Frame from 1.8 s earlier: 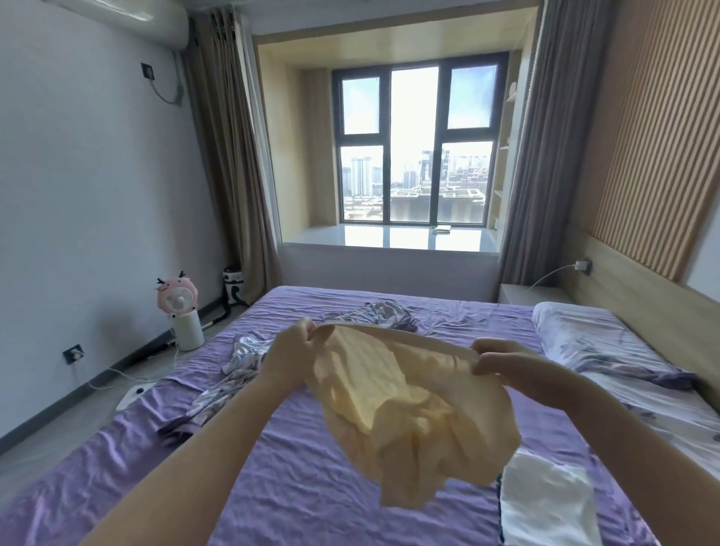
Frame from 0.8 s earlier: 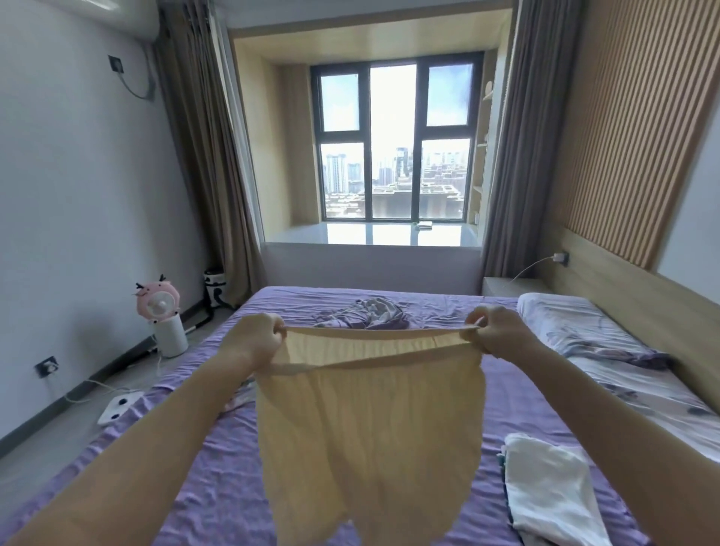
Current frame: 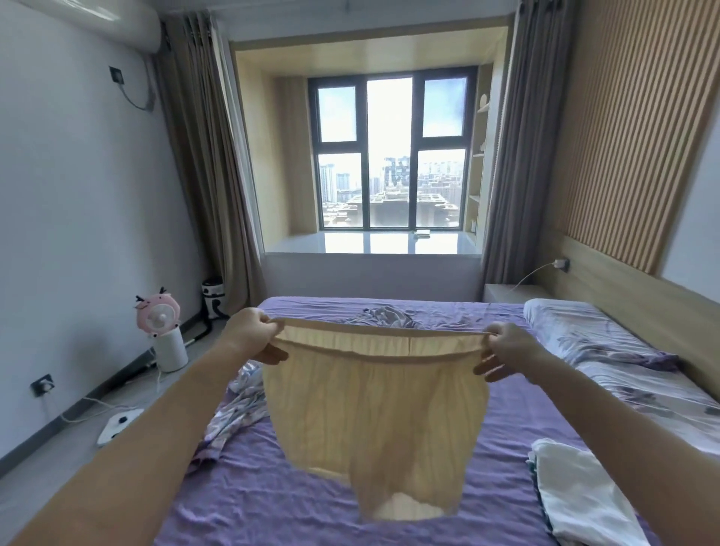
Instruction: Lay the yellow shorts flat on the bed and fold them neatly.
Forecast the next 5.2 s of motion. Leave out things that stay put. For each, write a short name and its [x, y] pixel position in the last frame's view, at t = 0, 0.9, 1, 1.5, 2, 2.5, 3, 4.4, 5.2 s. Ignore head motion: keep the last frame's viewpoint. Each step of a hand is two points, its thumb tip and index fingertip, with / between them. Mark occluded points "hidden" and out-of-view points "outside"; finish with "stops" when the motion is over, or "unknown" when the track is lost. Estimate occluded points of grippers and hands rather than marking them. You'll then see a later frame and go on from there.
yellow shorts: [377, 411] [398, 443] [400, 441] [376, 443] [378, 456] [373, 439] [373, 463] [371, 459] [407, 456]
left hand: [282, 323]/[278, 333] [321, 351]/[314, 356] [321, 355]/[316, 358] [314, 350]/[305, 355] [320, 374]/[317, 345] [310, 348]/[297, 349] [374, 364]/[379, 371] [353, 365]/[355, 368] [366, 389]/[367, 386]
right hand: [485, 341]/[475, 343] [508, 358]/[499, 347] [503, 355]/[495, 346] [504, 360]/[484, 350] [485, 362]/[475, 360] [463, 373]/[469, 374] [396, 373]/[387, 372] [368, 393]/[403, 397] [436, 402]/[427, 375]

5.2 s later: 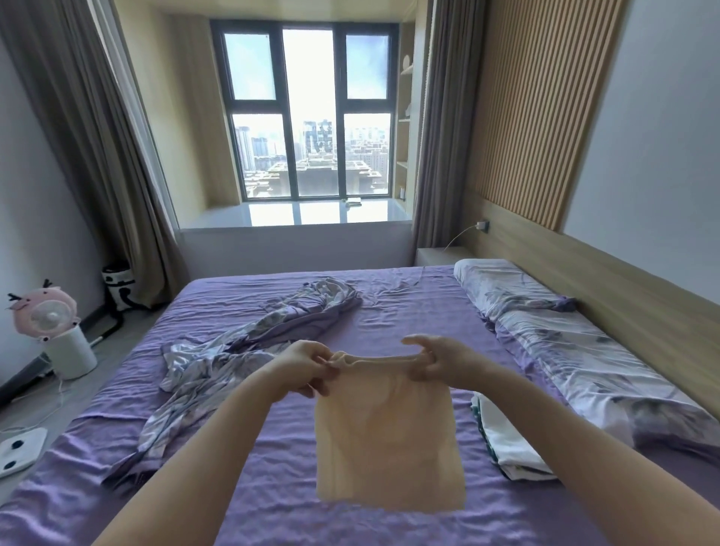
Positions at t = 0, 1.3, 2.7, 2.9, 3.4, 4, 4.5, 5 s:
yellow shorts: [388, 433] [424, 539] [426, 535] [422, 537] outside outside outside [417, 536]
left hand: [337, 372]/[337, 369] outside [410, 477]/[414, 478] [392, 469]/[376, 475] [361, 531]/[356, 530] outside outside outside
right hand: [412, 374]/[399, 349] outside [434, 465]/[415, 449] [423, 470]/[409, 452] outside/[433, 541] outside outside outside/[426, 537]

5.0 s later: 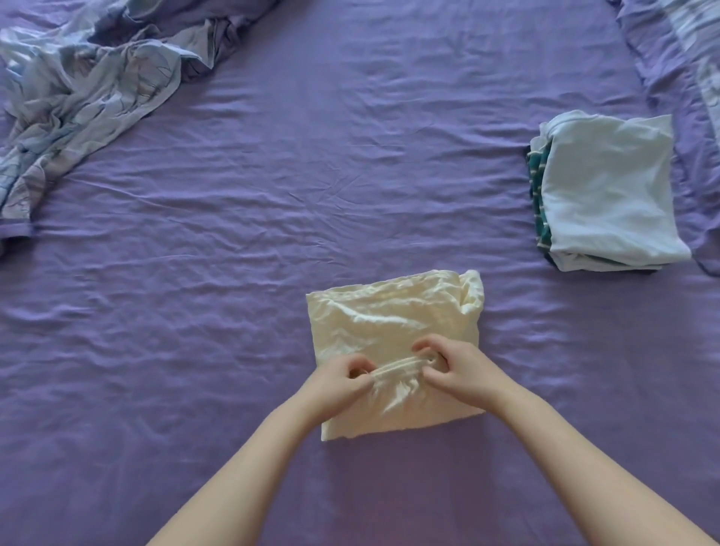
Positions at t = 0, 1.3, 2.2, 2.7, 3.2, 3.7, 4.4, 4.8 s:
yellow shorts: [396, 351] [424, 302] [634, 204] [599, 211] [602, 212] [635, 260] outside outside
stack of folded white and green clothes: [608, 191] [608, 191] [608, 191] [612, 175] [614, 169] [641, 211] outside outside
left hand: [369, 379]/[381, 380] [394, 248]/[388, 238] [648, 124]/[672, 75] [598, 183]/[537, 162] [585, 182]/[540, 165] [639, 229]/[578, 195] outside outside
right hand: [423, 370]/[410, 352] [447, 286]/[464, 286] [658, 172]/[664, 179] [624, 192]/[652, 183] [630, 193]/[658, 178] [664, 241]/[692, 224] outside outside

